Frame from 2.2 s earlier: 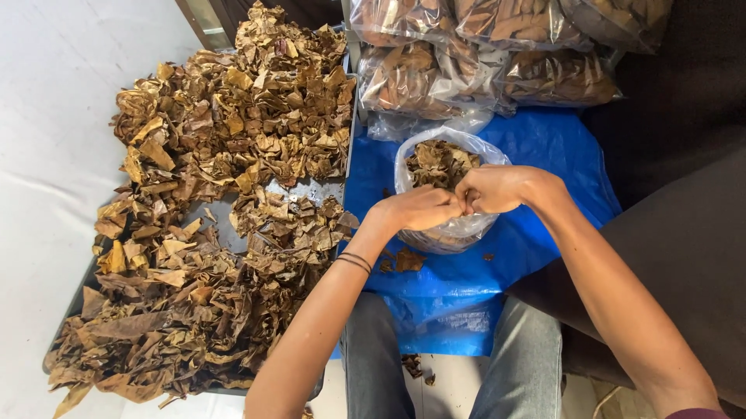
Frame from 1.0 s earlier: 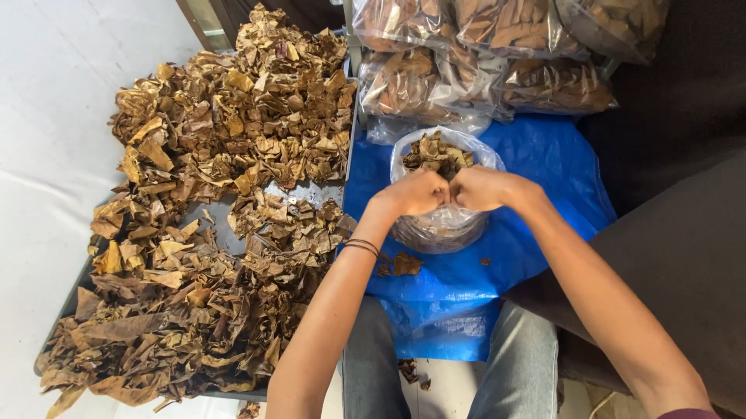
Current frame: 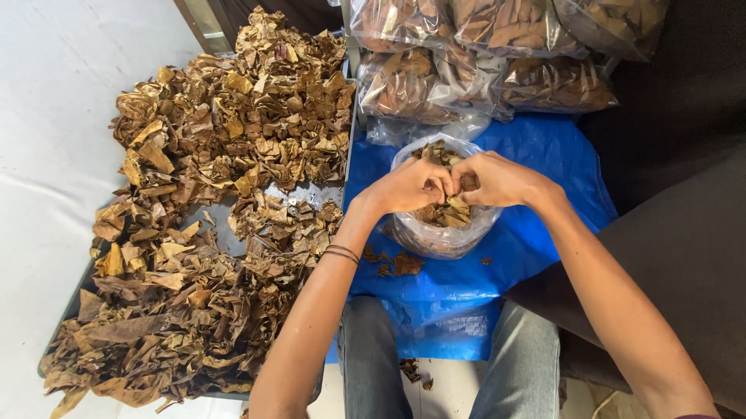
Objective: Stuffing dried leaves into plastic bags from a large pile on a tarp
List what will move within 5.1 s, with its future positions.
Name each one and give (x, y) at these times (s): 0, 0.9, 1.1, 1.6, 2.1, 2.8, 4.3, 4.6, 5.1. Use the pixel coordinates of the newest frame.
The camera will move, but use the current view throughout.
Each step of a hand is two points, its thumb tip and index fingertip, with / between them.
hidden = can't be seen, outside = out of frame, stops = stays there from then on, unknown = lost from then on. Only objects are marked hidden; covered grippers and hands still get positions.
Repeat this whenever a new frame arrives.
handful of dark dried leaves: hidden hidden hidden hidden (251, 288) (258, 281) (395, 181) (446, 177) (465, 196)
left hand: (437, 193)/(451, 196) (396, 199)/(410, 199) (353, 204)/(370, 199) (264, 288)/(265, 258) (247, 321)/(244, 301) (275, 322)/(253, 273) (366, 196)/(362, 187) (437, 201)/(432, 187) (457, 228)/(460, 218)
right hand: (465, 198)/(460, 196) (446, 199)/(444, 195) (419, 195)/(414, 195) (311, 273)/(278, 254) (287, 293)/(270, 278) (275, 281)/(260, 274) (425, 180)/(416, 162) (459, 186)/(450, 175) (486, 197)/(470, 179)

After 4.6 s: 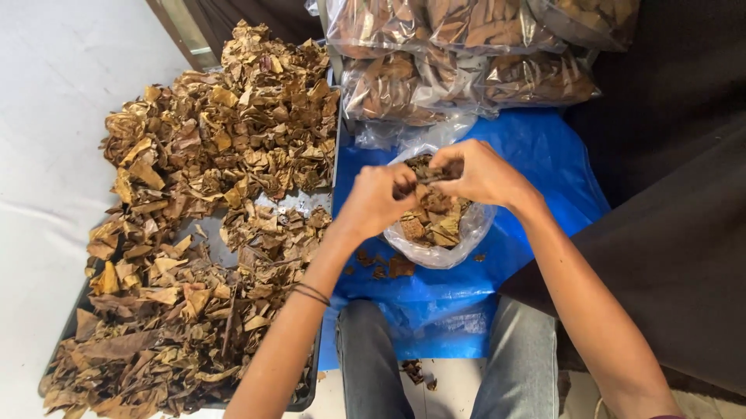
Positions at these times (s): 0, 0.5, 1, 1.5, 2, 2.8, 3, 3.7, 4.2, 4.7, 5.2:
handful of dark dried leaves: (427, 178) (448, 196) (443, 212) (438, 194) (436, 188) (443, 172) (442, 170) hidden hidden hidden hidden
left hand: (420, 203)/(414, 189) (443, 227)/(446, 218) (434, 217)/(433, 208) (433, 201)/(430, 195) (429, 212)/(432, 190) (420, 197)/(427, 184) (430, 200)/(430, 175) (399, 178)/(379, 153) (393, 166)/(369, 149) (390, 171)/(379, 158) (393, 181)/(387, 159)
right hand: (440, 187)/(431, 176) (466, 196)/(451, 178) (466, 229)/(458, 222) (453, 213)/(450, 205) (447, 203)/(446, 199) (448, 182)/(441, 168) (447, 181)/(440, 165) (402, 191)/(416, 149) (393, 196)/(411, 152) (408, 194)/(414, 160) (406, 204)/(413, 163)

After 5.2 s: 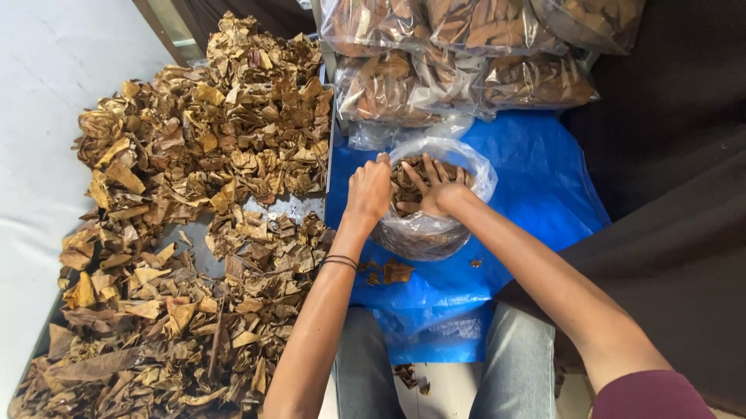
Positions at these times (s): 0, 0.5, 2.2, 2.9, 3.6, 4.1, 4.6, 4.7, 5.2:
left hand: (386, 182)/(381, 160) (386, 180)/(385, 163) (451, 181)/(434, 135) (401, 150)/(359, 132) (386, 160)/(377, 164) (381, 164)/(376, 161) (385, 161)/(379, 164) (383, 155)/(378, 165) (376, 152)/(367, 163)
right hand: (399, 205)/(406, 164) (408, 213)/(409, 170) (438, 202)/(426, 176) (421, 206)/(397, 166) (424, 205)/(396, 173) (447, 189)/(409, 177) (431, 218)/(388, 166) (412, 224)/(391, 162) (438, 140)/(424, 120)

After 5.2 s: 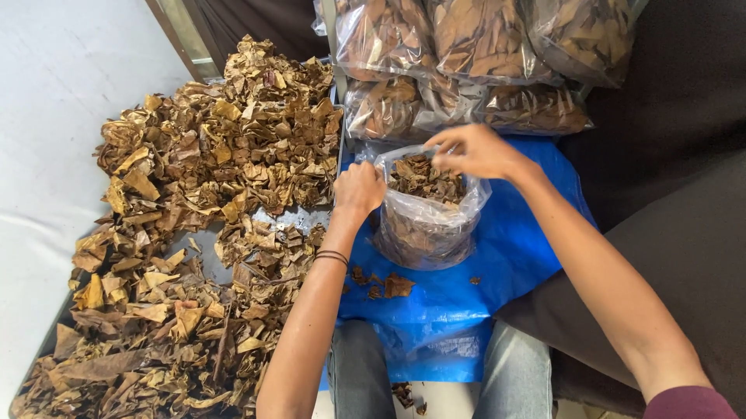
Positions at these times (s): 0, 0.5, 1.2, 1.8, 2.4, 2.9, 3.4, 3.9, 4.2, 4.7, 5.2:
left hand: (379, 172)/(370, 183) (407, 161)/(390, 149) (476, 217)/(472, 194) (473, 215)/(469, 194) (457, 219)/(464, 204) (455, 218)/(460, 208) (473, 192)/(477, 181) (431, 184)/(439, 175) (406, 177)/(417, 169) (304, 188)/(316, 178) (223, 244)/(231, 228)
right hand: (439, 163)/(426, 144) (470, 169)/(472, 168) (476, 163)/(475, 161) (478, 163)/(476, 161) (477, 160)/(475, 161) (479, 163)/(476, 164) (477, 161)/(483, 158) (469, 159)/(483, 149) (461, 152)/(474, 145) (392, 148)/(398, 141) (268, 248)/(260, 230)

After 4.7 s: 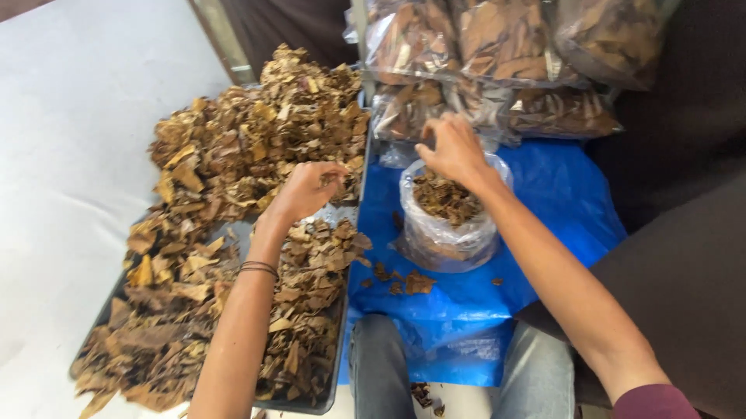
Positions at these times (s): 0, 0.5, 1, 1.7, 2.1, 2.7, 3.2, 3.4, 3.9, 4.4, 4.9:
bunch of dried leaves with a broad flat tan leaf: hidden hidden (273, 269) (272, 265) (269, 254) (269, 232) (279, 204) (283, 196) (351, 165) (450, 176) (462, 193)
left hand: (338, 185)/(348, 176) (262, 235)/(269, 221) (271, 293)/(269, 266) (249, 268)/(256, 261) (253, 251)/(253, 232) (262, 227)/(266, 211) (271, 198)/(277, 183) (273, 187)/(280, 172) (345, 155)/(344, 138) (443, 163)/(432, 147) (457, 191)/(455, 178)
right hand: (421, 149)/(427, 142) (303, 240)/(295, 224) (302, 285)/(278, 265) (283, 248)/(270, 249) (277, 231)/(269, 227) (279, 202)/(271, 194) (295, 178)/(287, 168) (298, 165)/(289, 156) (367, 135)/(363, 130) (456, 143)/(456, 130) (477, 175)/(475, 171)

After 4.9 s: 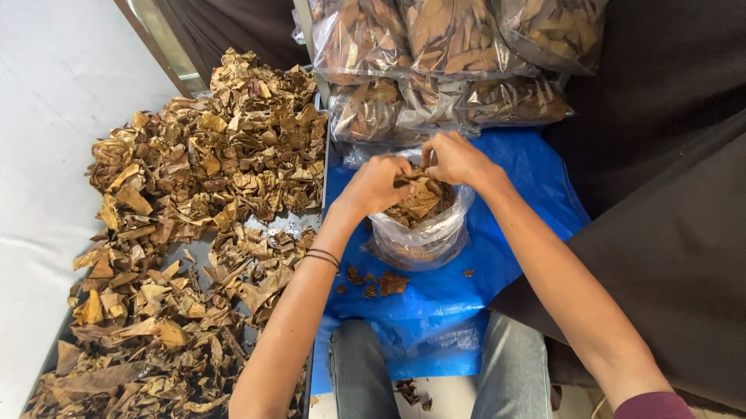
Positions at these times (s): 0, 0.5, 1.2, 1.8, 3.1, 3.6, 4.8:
bunch of dried leaves with a broad flat tan leaf: (417, 192) (436, 193) (434, 189) (411, 188) stops
handful of crumpled brown leaves: hidden hidden hidden hidden (172, 301) (158, 300) (154, 279)
left hand: (412, 190)/(409, 177) (428, 190)/(432, 170) (425, 193)/(427, 193) (329, 183)/(340, 180) (167, 325)/(163, 286) (146, 311)/(155, 285) (149, 303)/(151, 285)
right hand: (430, 173)/(428, 168) (443, 170)/(439, 179) (437, 166)/(435, 165) (376, 166)/(374, 164) (200, 313)/(180, 289) (199, 303)/(182, 290) (172, 289)/(159, 269)

